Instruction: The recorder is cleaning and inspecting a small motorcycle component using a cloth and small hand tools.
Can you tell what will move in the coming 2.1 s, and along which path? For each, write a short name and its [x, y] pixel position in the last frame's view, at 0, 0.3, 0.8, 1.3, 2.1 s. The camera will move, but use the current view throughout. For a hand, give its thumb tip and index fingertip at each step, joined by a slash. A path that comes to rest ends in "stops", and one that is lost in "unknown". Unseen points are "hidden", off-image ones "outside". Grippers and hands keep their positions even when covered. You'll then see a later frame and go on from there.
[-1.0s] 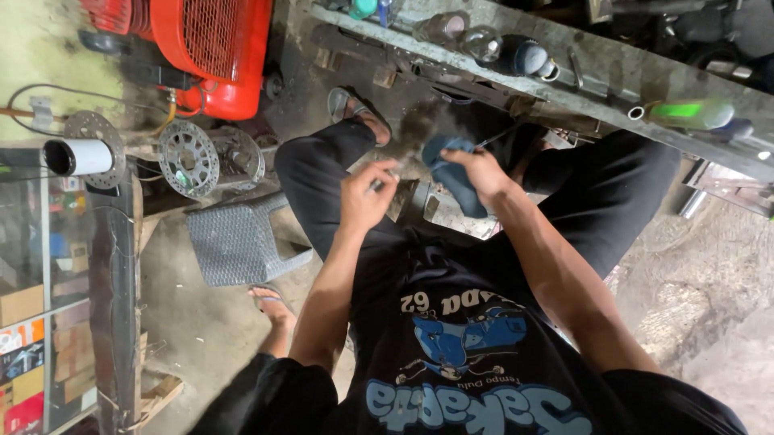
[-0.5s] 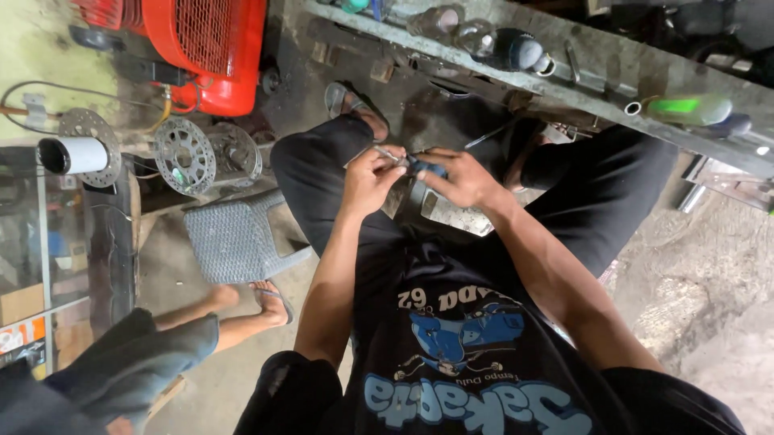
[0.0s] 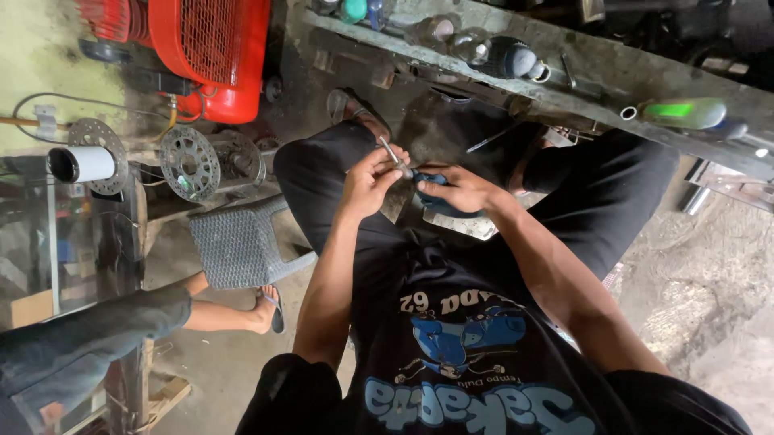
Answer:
blue-gray cloth: [435, 193] [429, 184] [440, 160] [426, 157] [451, 176]
thin metal valve stem: [393, 155] [382, 151] [372, 162] [392, 173] [410, 182]
left hand: [400, 171]/[400, 149] [402, 163]/[392, 150] [393, 151]/[381, 158] [381, 160]/[389, 165] [423, 177]/[409, 181]
right hand: [418, 187]/[419, 174] [416, 191]/[416, 178] [425, 167]/[433, 147] [426, 182]/[409, 157] [458, 140]/[439, 165]

